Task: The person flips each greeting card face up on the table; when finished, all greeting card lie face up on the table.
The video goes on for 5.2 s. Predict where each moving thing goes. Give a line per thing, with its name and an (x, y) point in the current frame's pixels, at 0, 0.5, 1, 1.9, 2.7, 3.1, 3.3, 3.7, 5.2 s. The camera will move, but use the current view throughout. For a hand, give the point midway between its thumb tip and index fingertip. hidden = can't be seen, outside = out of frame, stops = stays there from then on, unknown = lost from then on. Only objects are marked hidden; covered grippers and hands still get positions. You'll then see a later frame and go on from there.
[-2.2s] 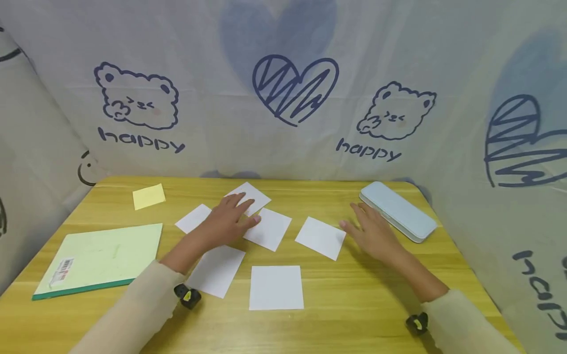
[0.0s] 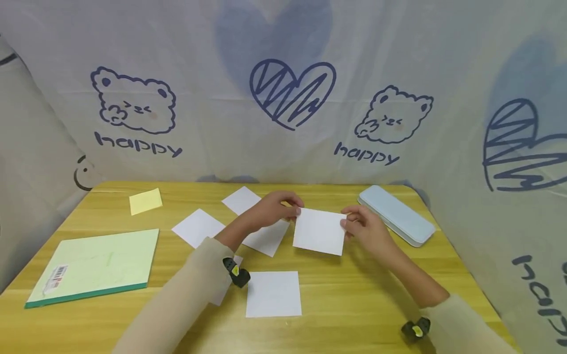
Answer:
carnation greeting card: (319, 231) (284, 240) (274, 246) (297, 210) (306, 235) (320, 235) (323, 234) (324, 227) (328, 225)
greeting card reading 桃李满天下: (268, 236) (268, 236) (268, 236) (268, 236) (268, 236) (268, 236) (268, 236) (268, 236) (256, 236)
left hand: (299, 209) (271, 211) (272, 215) (276, 211) (287, 222) (300, 217) (302, 216) (303, 213) (267, 215)
right hand: (336, 216) (307, 229) (301, 239) (324, 205) (321, 214) (334, 218) (336, 216) (333, 212) (284, 217)

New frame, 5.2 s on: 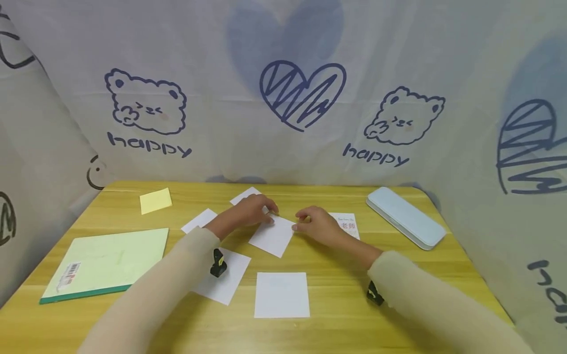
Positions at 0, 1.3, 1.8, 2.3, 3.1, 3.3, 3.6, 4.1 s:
greeting card reading 桃李满天下: (273, 236) (274, 228) (272, 243) (276, 254) (306, 230) (307, 232) (319, 241) (347, 262)
left hand: (274, 216) (272, 201) (276, 211) (282, 221) (280, 211) (282, 216) (294, 223) (319, 243)
right hand: (292, 218) (291, 213) (296, 232) (299, 237) (324, 212) (324, 213) (336, 220) (357, 241)

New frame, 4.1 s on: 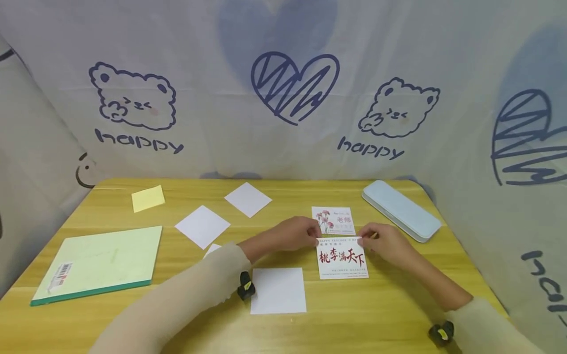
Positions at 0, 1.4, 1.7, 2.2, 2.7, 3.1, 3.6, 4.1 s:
left hand: (314, 238) (291, 228) (268, 241) (262, 266) (266, 265) (268, 265) (271, 267) (274, 267)
right hand: (352, 236) (332, 237) (303, 253) (288, 271) stops

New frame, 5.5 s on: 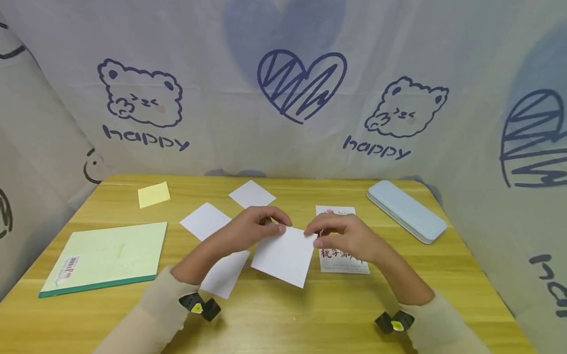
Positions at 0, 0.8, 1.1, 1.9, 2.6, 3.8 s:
greeting card reading 师恩难忘: (284, 256) (304, 225) (299, 223) (295, 230) (290, 223) (290, 218)
left hand: (286, 224) (284, 207) (281, 208) (275, 214) (275, 204) (265, 192)
right hand: (308, 235) (323, 205) (321, 206) (311, 211) (304, 205) (297, 198)

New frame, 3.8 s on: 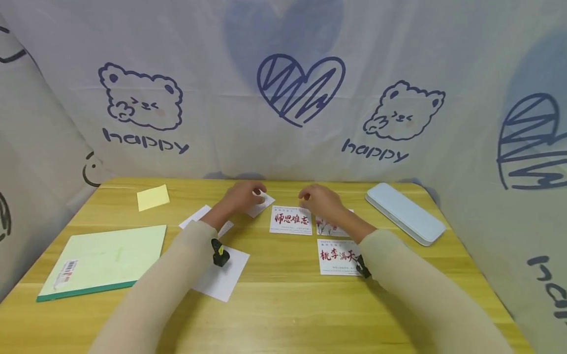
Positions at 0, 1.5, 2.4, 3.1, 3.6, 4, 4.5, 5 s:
blossom branch greeting card: (261, 203) (245, 199) (241, 190) (267, 220) (282, 240) (283, 243) (292, 221) (284, 230)
left hand: (264, 195) (237, 193) (232, 182) (257, 206) (268, 220) (272, 226) (269, 215) (260, 211)
right hand: (296, 201) (264, 198) (265, 187) (294, 219) (308, 244) (312, 235) (323, 217) (314, 224)

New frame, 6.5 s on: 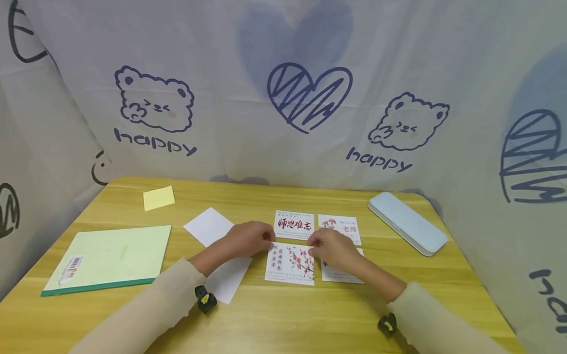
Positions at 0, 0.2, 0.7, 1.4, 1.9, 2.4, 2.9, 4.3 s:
white greeting card: (208, 226) (208, 226) (208, 226) (208, 226) (209, 227) (210, 226) (210, 225) (236, 204)
left hand: (272, 242) (273, 240) (274, 241) (222, 209) (215, 206) (215, 208) (214, 205) (228, 184)
right hand: (305, 246) (305, 244) (307, 244) (264, 223) (228, 225) (229, 225) (230, 223) (258, 198)

